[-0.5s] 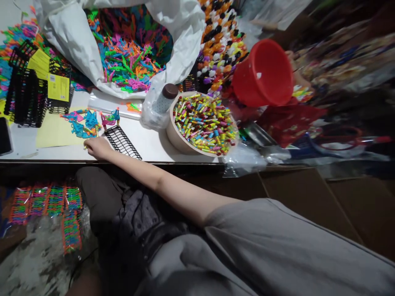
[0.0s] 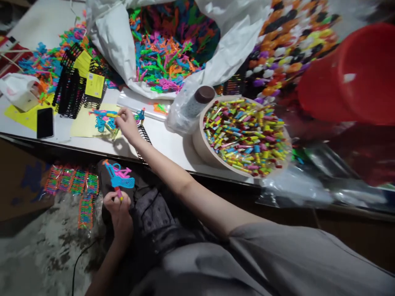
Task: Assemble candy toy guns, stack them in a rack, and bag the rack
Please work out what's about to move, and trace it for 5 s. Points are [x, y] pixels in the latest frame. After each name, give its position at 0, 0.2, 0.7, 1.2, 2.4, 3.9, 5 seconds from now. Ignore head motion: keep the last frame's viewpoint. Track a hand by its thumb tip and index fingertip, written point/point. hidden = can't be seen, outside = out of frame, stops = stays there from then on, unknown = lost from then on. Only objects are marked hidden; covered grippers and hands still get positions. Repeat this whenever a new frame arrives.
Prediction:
black plastic rack: [143, 136] [143, 136] [143, 136] [143, 136] [143, 136] [140, 149] [152, 149]
blue and pink toy gun: [120, 177] [124, 179] [130, 150] [122, 143] [132, 128] hidden hidden
orange and blue toy gun: [111, 115] [137, 107] [153, 119] [155, 117] [153, 122] [139, 123] hidden
left hand: [124, 196]/[117, 197] [122, 187]/[120, 191] [126, 159]/[122, 158] [130, 147]/[123, 148] [132, 131]/[129, 132] [129, 133]/[128, 133] [137, 140]/[130, 136]
right hand: [115, 117]/[118, 115] [139, 132]/[143, 130] [155, 136]/[155, 133] [148, 123]/[148, 122] [146, 128]/[148, 126] [140, 131]/[141, 130] [147, 132]/[146, 128]

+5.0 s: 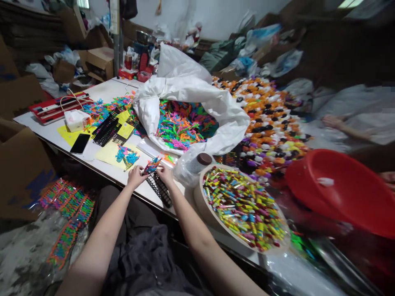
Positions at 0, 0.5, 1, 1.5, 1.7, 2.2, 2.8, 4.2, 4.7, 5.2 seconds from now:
black plastic rack: [160, 186] [165, 188] [168, 187] [171, 188] [170, 186] [171, 186] [162, 187] hidden [155, 187] [155, 187]
blue toy gun: [120, 156] [120, 156] [120, 156] [120, 156] [120, 156] [120, 156] [120, 156] [120, 156] [120, 155] [130, 189]
left hand: [148, 176]/[143, 170] [147, 178]/[148, 177] [148, 180]/[149, 177] [148, 180]/[150, 177] [148, 180]/[149, 177] [148, 179]/[150, 176] [143, 174]/[146, 171] [140, 172]/[141, 167] [129, 166]/[131, 160] [141, 207]/[143, 198]
right hand: [158, 172]/[158, 169] [149, 179]/[149, 179] [150, 181]/[151, 182] [151, 181]/[151, 182] [151, 181]/[151, 181] [151, 181]/[150, 180] [154, 183]/[151, 178] unknown

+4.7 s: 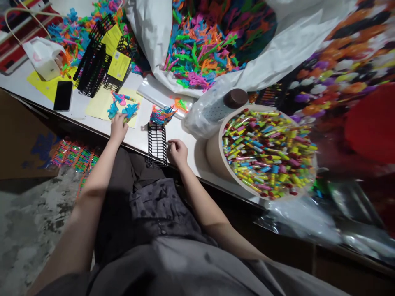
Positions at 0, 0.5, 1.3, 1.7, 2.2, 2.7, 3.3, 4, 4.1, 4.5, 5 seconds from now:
blue toy gun: [113, 110] [129, 151] [124, 171] [123, 173] [127, 153] [154, 117] [157, 119] stops
blue toy gun: hidden [145, 152] [165, 144] [178, 139] [180, 122] [169, 122] stops
left hand: [125, 122]/[127, 115] [141, 168]/[143, 158] [114, 172]/[114, 166] [110, 179]/[112, 177] [124, 162]/[122, 160] [152, 127]/[150, 125] unknown
right hand: [173, 143]/[169, 142] [141, 164]/[143, 162] [161, 156]/[162, 154] [172, 139]/[173, 136] [167, 127]/[172, 128] [166, 128]/[169, 128] stops

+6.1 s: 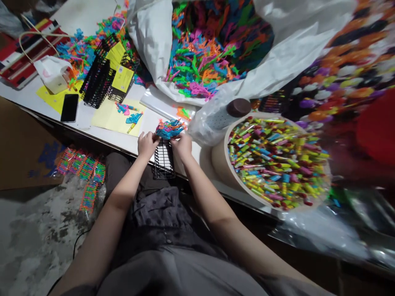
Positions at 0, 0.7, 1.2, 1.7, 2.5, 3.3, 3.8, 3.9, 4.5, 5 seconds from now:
black plastic rack: [164, 156] [172, 157] [169, 158] [182, 157] [178, 158] [156, 149] stops
blue toy gun: [134, 118] [134, 118] [134, 118] [134, 118] [137, 119] [128, 117] [122, 117] [121, 118] [125, 126] [134, 141]
blue and pink toy gun: [123, 109] [123, 109] [123, 109] [123, 109] [123, 109] [123, 109] [129, 110] [127, 110] [179, 129] [164, 127]
left hand: [159, 139]/[156, 140] [160, 142]/[157, 144] [158, 143]/[155, 144] [150, 147]/[151, 147] [133, 130]/[132, 129] unknown
right hand: [171, 139]/[172, 140] [171, 140]/[172, 139] [168, 140]/[170, 137] [169, 148]/[169, 146] [160, 149]/[164, 153] [131, 109]/[131, 110] [127, 89]/[134, 97] [124, 90]/[132, 95] [170, 134]/[174, 131] [161, 133]/[164, 131]

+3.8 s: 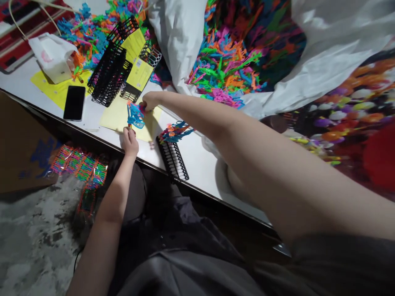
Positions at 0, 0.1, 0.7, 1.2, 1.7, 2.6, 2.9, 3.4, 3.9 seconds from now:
blue toy gun: [135, 117] [134, 118] [141, 129] [150, 147] [155, 136] [158, 134] [161, 132] hidden hidden
blue and pink toy gun: [141, 109] [139, 109] [203, 138] [185, 134] [175, 134] [175, 133] [175, 132] hidden hidden
left hand: [128, 129]/[134, 132] [129, 129]/[133, 133] [136, 142]/[135, 138] [155, 153]/[155, 150] [163, 140]/[158, 141] [162, 139]/[159, 140] [163, 140]/[160, 139] [166, 139]/[163, 138] [166, 141]/[162, 141]
right hand: [141, 84]/[149, 95] [138, 85]/[147, 92] [191, 142]/[195, 139] [179, 140]/[183, 137] [176, 137]/[180, 137] [175, 138]/[178, 135] [176, 138]/[178, 135] [178, 137]/[183, 138] [176, 138]/[182, 138]

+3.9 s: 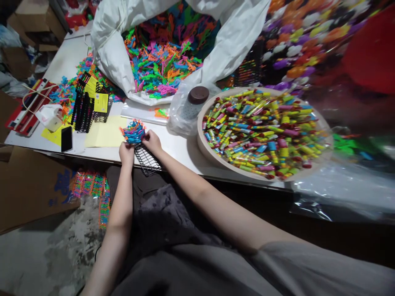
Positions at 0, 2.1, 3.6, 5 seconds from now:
right hand: [142, 139]/[146, 138] [146, 144]/[148, 140] [145, 145]/[147, 144] [276, 132]/[275, 125]

